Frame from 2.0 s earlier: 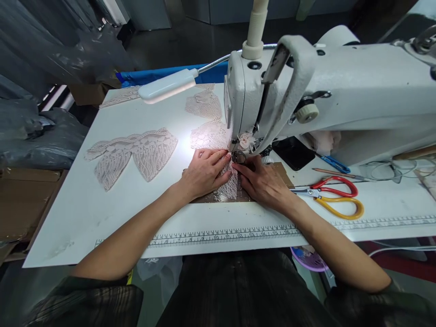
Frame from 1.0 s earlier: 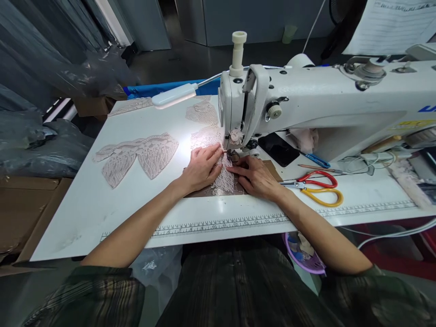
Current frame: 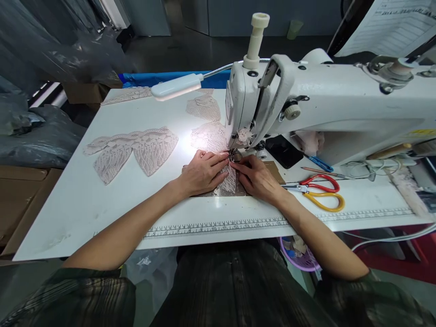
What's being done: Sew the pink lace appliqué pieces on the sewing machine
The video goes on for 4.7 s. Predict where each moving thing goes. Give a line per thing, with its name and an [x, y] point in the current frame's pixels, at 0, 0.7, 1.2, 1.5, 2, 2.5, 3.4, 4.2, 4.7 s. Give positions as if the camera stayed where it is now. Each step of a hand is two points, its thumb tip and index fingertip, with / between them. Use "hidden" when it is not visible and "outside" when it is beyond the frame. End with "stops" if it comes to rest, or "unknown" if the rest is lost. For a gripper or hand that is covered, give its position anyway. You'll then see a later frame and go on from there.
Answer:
pink lace appliqué piece: [223, 179] [222, 174] [221, 172] [220, 172] [219, 171] [222, 170] [220, 169] [218, 167] [218, 165]
left hand: [227, 174]/[230, 164] [225, 183]/[229, 181] [227, 184]/[224, 187] [228, 179]/[225, 183] [227, 185]/[226, 187] [226, 187]/[225, 189] [224, 189]/[223, 192] [224, 188]/[227, 185] [227, 187]/[227, 180]
right hand: [239, 174]/[230, 166] [241, 178]/[229, 170] [246, 172]/[234, 167] [236, 188]/[231, 177] [241, 172]/[237, 171] [243, 176]/[231, 172] [239, 181]/[226, 180] [239, 178]/[229, 172] [239, 176]/[229, 169]

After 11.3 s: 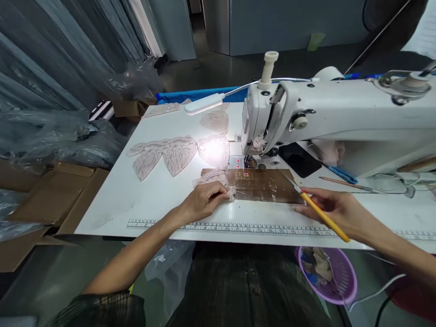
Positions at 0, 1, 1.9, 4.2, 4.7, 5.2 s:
pink lace appliqué piece: [214, 183] [211, 199] [206, 197] [199, 201] stops
scissors with red and yellow handles: [313, 205] [248, 193] [320, 210] [339, 204] stops
left hand: [228, 196]/[226, 200] [230, 217]/[233, 218] [224, 189]/[227, 179] [225, 147]/[226, 148] [234, 147]/[233, 149] [235, 147]/[235, 149]
right hand: [298, 208]/[297, 203] [226, 197]/[249, 202] [320, 212]/[314, 199] unknown

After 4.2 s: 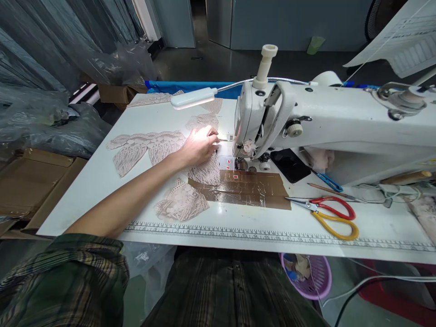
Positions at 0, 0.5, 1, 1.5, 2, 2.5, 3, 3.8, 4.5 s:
pink lace appliqué piece: [206, 169] [206, 169] [206, 169] [206, 169] [206, 169] [209, 175] [217, 168] [220, 168] [225, 169]
left hand: [216, 147]/[217, 148] [225, 148]/[224, 149] [225, 148]/[226, 150] [239, 180]/[237, 185] unknown

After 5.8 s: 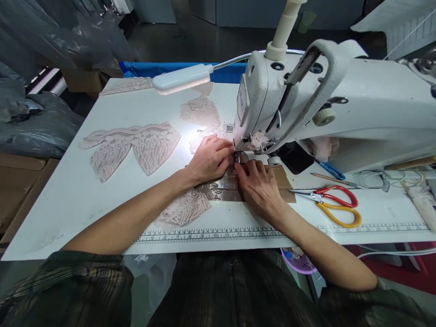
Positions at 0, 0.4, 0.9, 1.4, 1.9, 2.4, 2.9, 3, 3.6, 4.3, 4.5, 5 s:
pink lace appliqué piece: [184, 208] [184, 208] [184, 208] [184, 208] [182, 204] [216, 199] [221, 184] [222, 188] [225, 184] [224, 182] stops
pink lace appliqué piece: [213, 151] [213, 145] [212, 144] [213, 141] stops
left hand: [228, 158]/[234, 160] [226, 167]/[233, 170] [228, 161]/[232, 159] unknown
right hand: [246, 176]/[238, 166] [247, 177]/[239, 169] [249, 182]/[239, 169] [256, 181]/[247, 174] [255, 187]/[245, 179] [220, 207]/[229, 212] [239, 203]/[247, 209] [240, 204]/[249, 211] [241, 177]/[240, 180] [239, 181]/[234, 173] [238, 178]/[236, 175] [240, 171]/[240, 171]

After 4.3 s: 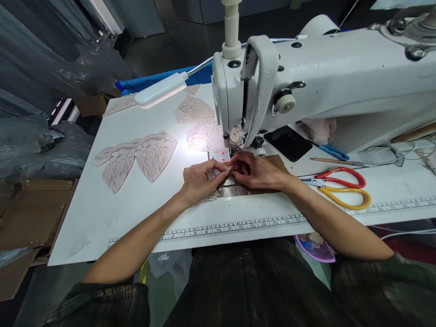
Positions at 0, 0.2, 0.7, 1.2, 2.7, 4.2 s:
pink lace appliqué piece: [219, 180] [218, 180] [216, 180] [213, 179] [210, 181] [205, 183]
left hand: [226, 174]/[223, 174] [227, 173]/[221, 173] [226, 177]/[223, 169] [225, 174]/[223, 162] [223, 178]/[225, 179] [229, 182]/[227, 182]
right hand: [235, 176]/[230, 170] [233, 174]/[232, 171] [234, 167]/[235, 167] [231, 175]/[226, 169] [228, 174]/[230, 173] [223, 167]/[232, 173]

